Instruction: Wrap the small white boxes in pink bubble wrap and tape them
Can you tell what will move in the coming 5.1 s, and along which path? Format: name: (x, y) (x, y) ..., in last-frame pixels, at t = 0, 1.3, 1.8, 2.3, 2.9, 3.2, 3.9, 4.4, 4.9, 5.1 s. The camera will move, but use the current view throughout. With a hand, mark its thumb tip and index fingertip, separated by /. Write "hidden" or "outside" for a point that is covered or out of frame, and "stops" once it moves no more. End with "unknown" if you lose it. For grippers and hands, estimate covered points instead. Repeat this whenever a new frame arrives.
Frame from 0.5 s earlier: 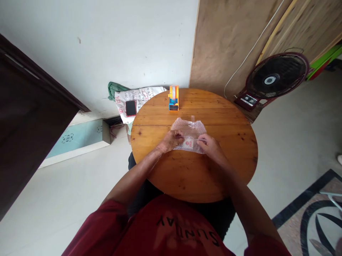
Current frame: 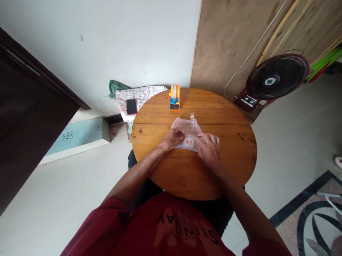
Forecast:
pink bubble wrap sheet: (187, 134) (184, 133) (185, 132) (187, 132) (190, 132) (191, 131) (194, 137) (192, 136) stops
left hand: (184, 139)/(184, 136) (177, 138)/(169, 135) (178, 138)/(174, 141) (178, 138)/(175, 139) (184, 138)/(185, 139) (184, 142)/(190, 143) (188, 143)/(187, 146) stops
right hand: (197, 143)/(193, 140) (188, 144)/(185, 143) (187, 145)/(185, 144) (188, 143)/(185, 143) (188, 144)/(186, 140) (189, 143)/(185, 139) (206, 150)/(208, 144) (200, 144)/(204, 149) (197, 139)/(202, 146) (195, 137)/(199, 144)

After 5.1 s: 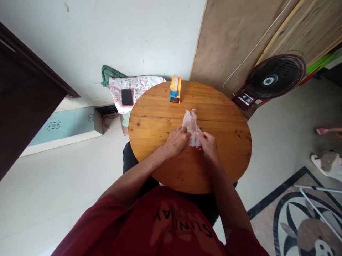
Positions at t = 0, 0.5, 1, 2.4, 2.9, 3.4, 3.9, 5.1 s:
left hand: (190, 138)/(188, 140) (190, 138)/(189, 139) (184, 139)/(191, 139) (195, 121)/(191, 122) (195, 126)/(188, 127) (190, 120)/(187, 123) (187, 120)/(185, 119) (189, 142)/(192, 137)
right hand: (196, 132)/(199, 140) (193, 133)/(193, 139) (194, 140)/(189, 136) (190, 142)/(186, 139) (190, 142)/(186, 139) (190, 142)/(186, 140) (190, 142)/(187, 141) (201, 130)/(198, 129)

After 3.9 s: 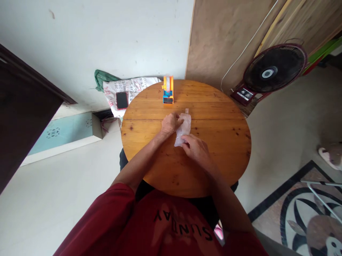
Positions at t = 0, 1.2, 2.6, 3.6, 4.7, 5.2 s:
pink bubble wrap sheet: (183, 130) (183, 128) (185, 126) (185, 138) (182, 142) (185, 139)
left hand: (181, 121)/(179, 120) (183, 144)/(186, 138) (184, 141)/(182, 142) (182, 142)/(182, 141) (176, 148)/(180, 130) (185, 140)/(186, 137)
right hand: (184, 144)/(180, 143) (194, 131)/(192, 130) (185, 125)/(185, 125) (185, 136)/(186, 137) (184, 148)/(182, 141) (189, 139)/(186, 138)

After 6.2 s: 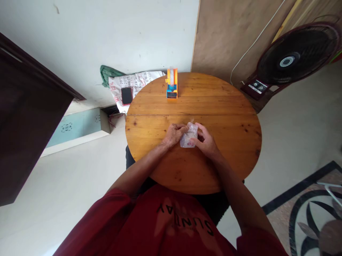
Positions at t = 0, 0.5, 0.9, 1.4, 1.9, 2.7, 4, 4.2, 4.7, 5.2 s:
left hand: (191, 127)/(189, 132) (188, 130)/(189, 131) (193, 142)/(185, 120) (193, 143)/(187, 120) (193, 143)/(187, 121) (193, 144)/(188, 119) (193, 142)/(189, 119) (192, 142)/(188, 120) (191, 136)/(189, 121) (189, 134)/(191, 130)
right hand: (190, 139)/(194, 123) (191, 137)/(195, 123) (194, 136)/(199, 123) (197, 129)/(195, 125) (196, 129)/(194, 131) (193, 128)/(191, 130) (201, 130)/(197, 129) (197, 129)/(194, 126) (193, 127)/(191, 129) (200, 126)/(196, 126)

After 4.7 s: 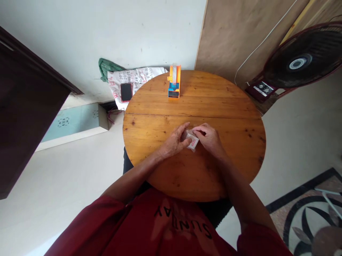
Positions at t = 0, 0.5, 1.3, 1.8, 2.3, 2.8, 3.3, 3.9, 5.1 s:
pink bubble wrap sheet: (192, 141) (193, 140) (193, 140) (193, 141) (193, 141) (192, 141) (189, 142) (186, 143) (191, 140)
left hand: (192, 140)/(191, 124) (190, 137)/(192, 133) (190, 138)/(192, 134) (189, 140)/(192, 134) (190, 140)/(191, 132) (191, 138)/(192, 129) (192, 136)/(193, 132) (187, 141)/(191, 137) (189, 144)/(193, 134)
right hand: (195, 131)/(192, 132) (202, 130)/(198, 129) (197, 125)/(195, 122) (195, 126)/(195, 126) (194, 126)/(193, 124) (194, 131)/(192, 131) (196, 135)/(190, 129) (194, 142)/(183, 134) outside

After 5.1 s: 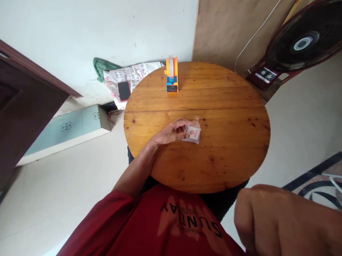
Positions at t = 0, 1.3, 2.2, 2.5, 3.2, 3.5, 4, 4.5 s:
right hand: outside/(271, 243) (198, 126)/(195, 130) (197, 141)/(195, 118) (199, 139)/(197, 122) (201, 130)/(197, 124) (194, 129)/(194, 127) (201, 129)/(196, 122) (200, 132)/(198, 121)

